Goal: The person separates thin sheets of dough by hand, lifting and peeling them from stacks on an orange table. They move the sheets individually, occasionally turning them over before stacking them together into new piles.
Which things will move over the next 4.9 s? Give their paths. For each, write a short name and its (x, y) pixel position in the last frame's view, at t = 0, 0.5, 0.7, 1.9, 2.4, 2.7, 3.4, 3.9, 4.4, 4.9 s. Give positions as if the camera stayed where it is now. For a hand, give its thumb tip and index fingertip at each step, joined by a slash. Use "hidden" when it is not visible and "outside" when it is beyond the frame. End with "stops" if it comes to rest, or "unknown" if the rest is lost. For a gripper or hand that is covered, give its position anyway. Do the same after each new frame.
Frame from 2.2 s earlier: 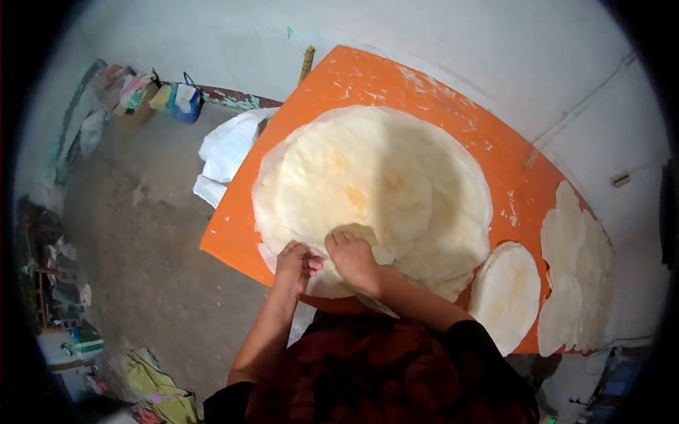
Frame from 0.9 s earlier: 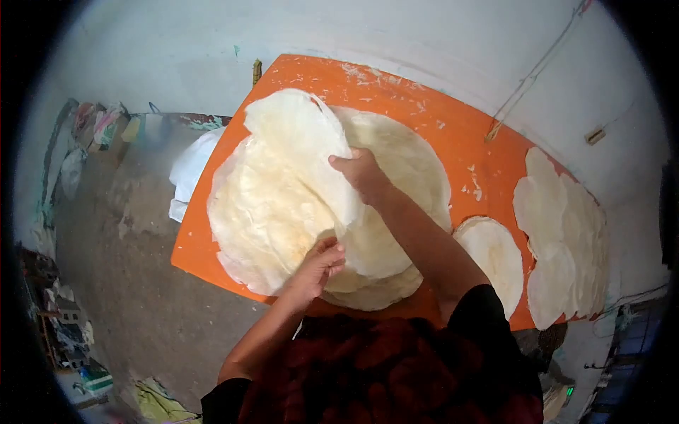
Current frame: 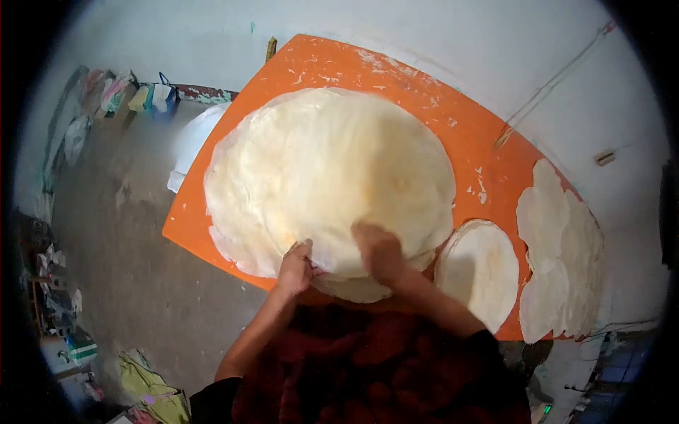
bunch of thin round dough sheets: (359, 185) (355, 198) (357, 200) (356, 153) (360, 164) (359, 164) (342, 152) (343, 202) (335, 204) (364, 135)
left hand: (308, 240)/(314, 239) (307, 245)/(315, 243) (307, 245)/(318, 242) (312, 212)/(314, 213) (319, 212)/(318, 213) (318, 209)/(318, 206) (281, 253)/(279, 247) (283, 248)/(284, 249) (281, 240)/(292, 239) (265, 228)/(277, 238)
right hand: (368, 238)/(360, 225) (348, 263)/(347, 246) (346, 266)/(346, 248) (353, 207)/(349, 202) (360, 217)/(355, 205) (351, 221)/(353, 206) (360, 206)/(358, 203) (336, 259)/(333, 251) (316, 270)/(320, 255) (395, 140)/(402, 138)

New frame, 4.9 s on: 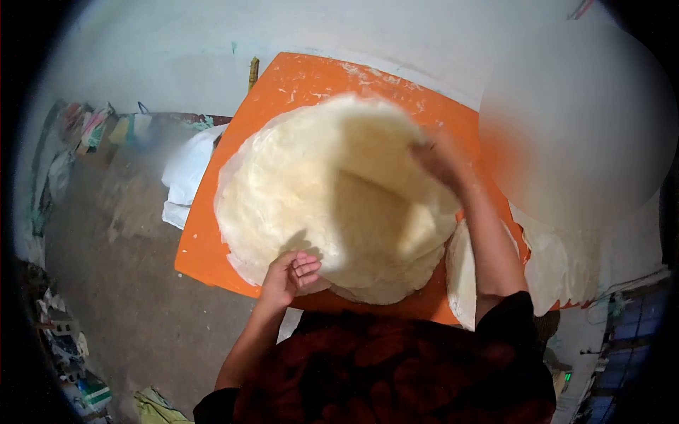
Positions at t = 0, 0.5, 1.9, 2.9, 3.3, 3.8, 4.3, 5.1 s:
bunch of thin round dough sheets: (382, 151) (360, 156) (421, 199) (415, 176) (434, 119) (361, 185) (363, 197) (375, 230)
left hand: (291, 248)/(304, 256) (290, 243)/(299, 245) (372, 253)/(370, 254) (375, 245)/(374, 241) (370, 248)/(368, 242) (337, 276)/(345, 270) (302, 251)/(305, 244) (318, 246)/(322, 242)
right hand: (412, 153)/(415, 150) (362, 186)/(360, 185) (404, 251)/(403, 246) (411, 220)/(413, 216) (457, 126)/(457, 121) (352, 240)/(355, 234) (440, 219)/(433, 214) (420, 256)/(433, 248)

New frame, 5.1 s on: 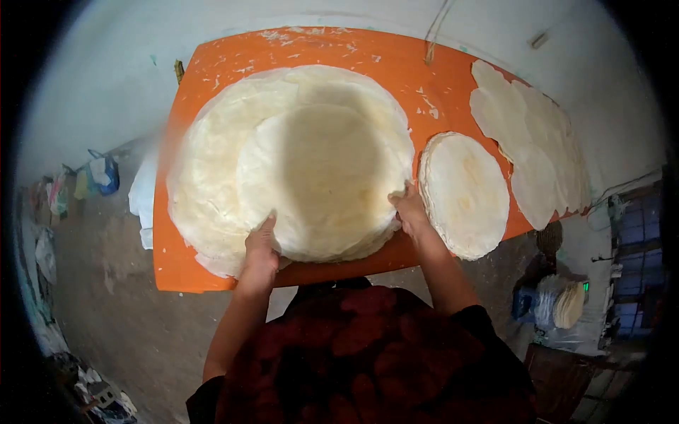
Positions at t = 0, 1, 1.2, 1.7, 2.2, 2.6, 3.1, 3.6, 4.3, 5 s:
bunch of thin round dough sheets: (324, 180) (336, 173) (417, 159) (459, 196) (465, 197) (469, 198) (464, 196) (464, 186) stops
thin round dough sheet: hidden hidden hidden hidden hidden hidden hidden (311, 158) (251, 131) (267, 120)
left hand: (273, 217)/(277, 212) (285, 201)/(283, 198) (366, 176)/(357, 169) (431, 208)/(428, 209) (449, 216)/(439, 219) (460, 192)/(461, 169) (450, 195)/(445, 171) (355, 278)/(352, 272) (258, 276)/(270, 272) (248, 212)/(254, 209)
right hand: (389, 195)/(402, 183) (403, 168)/(400, 161) (484, 155)/(478, 149) (499, 223)/(496, 221) (500, 222)/(499, 218) (504, 221)/(502, 218) (503, 223)/(507, 222) (330, 219)/(326, 184) (285, 154)/(286, 148) (298, 152)/(292, 147)

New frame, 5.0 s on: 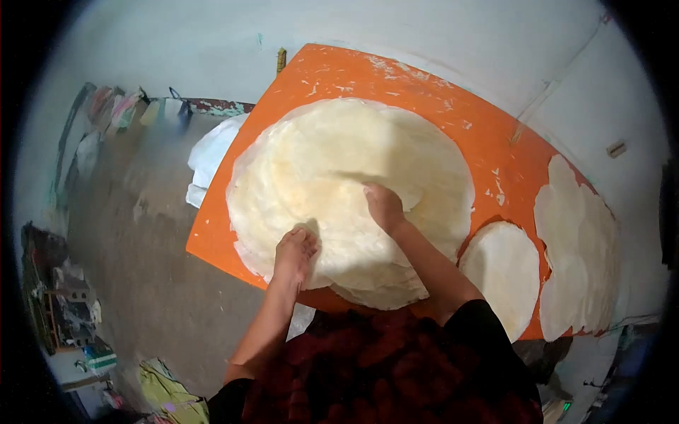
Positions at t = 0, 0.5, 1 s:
thin round dough sheet: (350, 154) (340, 167) (335, 168)
left hand: (301, 230)/(307, 229) (298, 219)/(302, 221) (291, 201)/(308, 213)
right hand: (367, 195)/(363, 188) (339, 217)/(332, 206) (335, 224)/(335, 211)

